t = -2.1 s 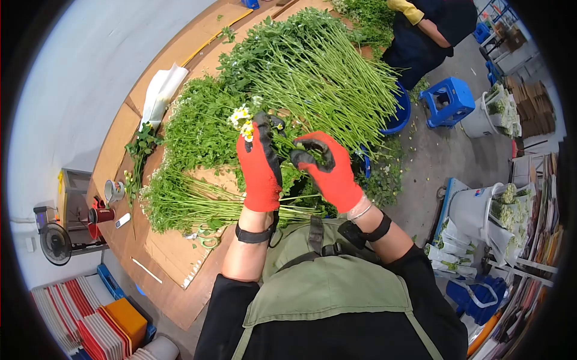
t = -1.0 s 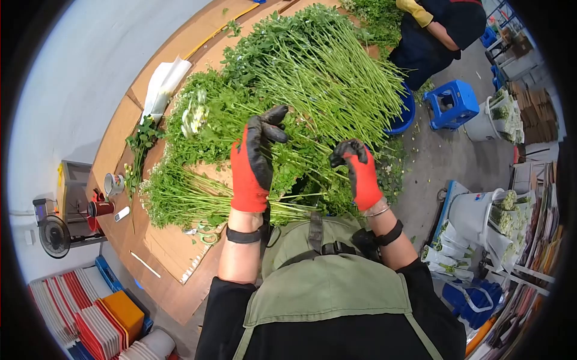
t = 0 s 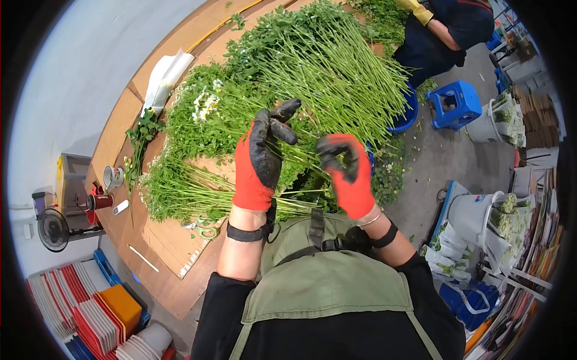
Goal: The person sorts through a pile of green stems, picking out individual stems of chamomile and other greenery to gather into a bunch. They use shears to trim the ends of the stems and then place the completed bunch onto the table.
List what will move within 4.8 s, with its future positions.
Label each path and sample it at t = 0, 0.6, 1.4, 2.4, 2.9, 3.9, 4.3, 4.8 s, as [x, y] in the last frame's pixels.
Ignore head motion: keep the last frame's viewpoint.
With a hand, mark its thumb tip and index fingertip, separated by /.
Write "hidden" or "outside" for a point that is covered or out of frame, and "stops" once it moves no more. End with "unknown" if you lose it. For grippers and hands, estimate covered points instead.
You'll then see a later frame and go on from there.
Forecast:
chamomile stem bunch: [269, 135] [266, 138] [286, 161] hidden hidden hidden hidden hidden
chamomile stem bunch: hidden hidden hidden hidden [257, 143] [259, 127] [280, 118] [290, 137]
left hand: [259, 116]/[289, 132] [272, 125]/[291, 112] [280, 157]/[288, 154] [235, 190]/[221, 185] [258, 188]/[249, 181] [222, 117]/[236, 112] [245, 124]/[261, 119] [275, 104]/[293, 100]
right hand: [325, 164]/[326, 148] [331, 157]/[327, 140] [336, 187]/[333, 170] [281, 166]/[271, 153] [288, 168]/[281, 155] [355, 180]/[358, 161] [333, 186]/[337, 164] [308, 166]/[307, 123]

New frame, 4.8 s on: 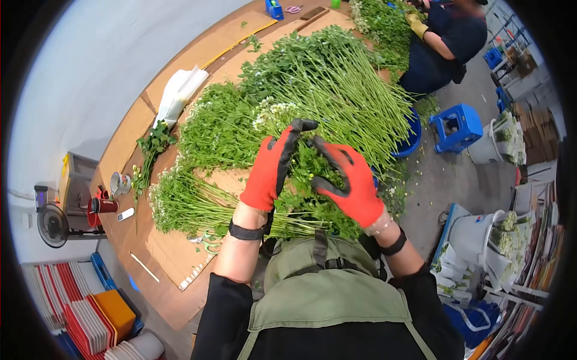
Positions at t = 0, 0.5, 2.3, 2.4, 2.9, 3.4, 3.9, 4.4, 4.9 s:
chamomile stem bunch: [307, 160] [312, 178] [299, 118] [300, 152] [304, 171] [299, 167] [301, 169] [305, 172] [304, 176]
left hand: [295, 130]/[310, 126] [295, 153]/[304, 160] [267, 134]/[257, 117] [277, 143]/[269, 123] [290, 158]/[291, 137] [277, 156]/[276, 130] [293, 158]/[296, 137] [300, 169]/[304, 141] [285, 160]/[295, 144]
right hand: [321, 187]/[322, 148] [344, 215]/[340, 199] [359, 158]/[352, 161] [350, 185]/[340, 191] [327, 193]/[323, 171] [348, 199]/[345, 171] [321, 195]/[317, 179] [315, 182]/[317, 163] [392, 170]/[381, 143]

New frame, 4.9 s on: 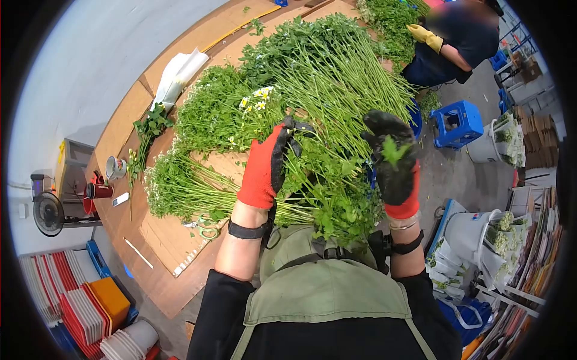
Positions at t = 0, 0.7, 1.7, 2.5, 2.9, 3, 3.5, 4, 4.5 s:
chamomile stem bunch: [305, 157] [310, 160] [290, 155] [257, 126] [274, 131] [280, 134] [273, 143] [257, 143] [272, 140]
left hand: [285, 141]/[297, 125] [311, 142]/[301, 132] [265, 121]/[279, 123] [204, 85]/[217, 89] [233, 89]/[250, 96] [240, 93]/[258, 98] [237, 98]/[246, 109] [195, 101]/[210, 102] [258, 110]/[280, 107]
right hand: [397, 154]/[386, 127] [329, 188]/[323, 162] [351, 169]/[351, 155] [349, 194]/[352, 180] [326, 174]/[329, 138] [322, 169]/[314, 140] [322, 171]/[316, 145] [342, 203]/[335, 183] [332, 194]/[323, 183]

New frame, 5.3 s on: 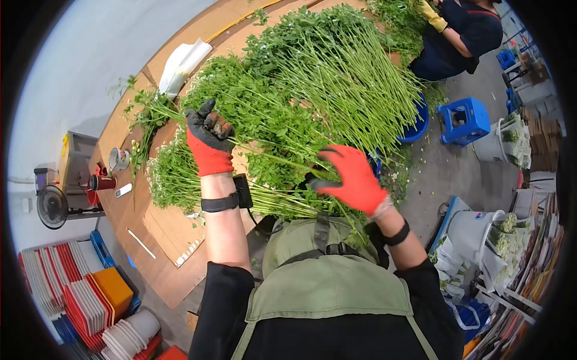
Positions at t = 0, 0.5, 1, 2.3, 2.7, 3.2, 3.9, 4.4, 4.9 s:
chamomile stem bunch: [233, 142] [205, 154] [212, 192] hidden hidden hidden hidden hidden hidden
chamomile stem bunch: hidden hidden hidden [248, 114] [275, 97] [285, 122] [277, 132] [291, 141] [277, 137]
small chamomile sprig: hidden hidden hidden hidden hidden hidden hidden [279, 116] [334, 154]
left hand: [187, 109]/[208, 100] [162, 125]/[179, 116] [192, 177]/[188, 183] [237, 179]/[233, 173] [248, 149]/[249, 143] [291, 154]/[295, 139] [261, 117]/[265, 100] [287, 134]/[292, 120] [251, 103]/[272, 102]
right hand: [325, 187]/[328, 153] [339, 209]/[336, 204] [345, 183]/[350, 171] [303, 138]/[306, 125] [341, 155]/[344, 145] [337, 185]/[338, 163] [335, 202]/[325, 181] [299, 173]/[295, 149] [333, 179]/[332, 152]

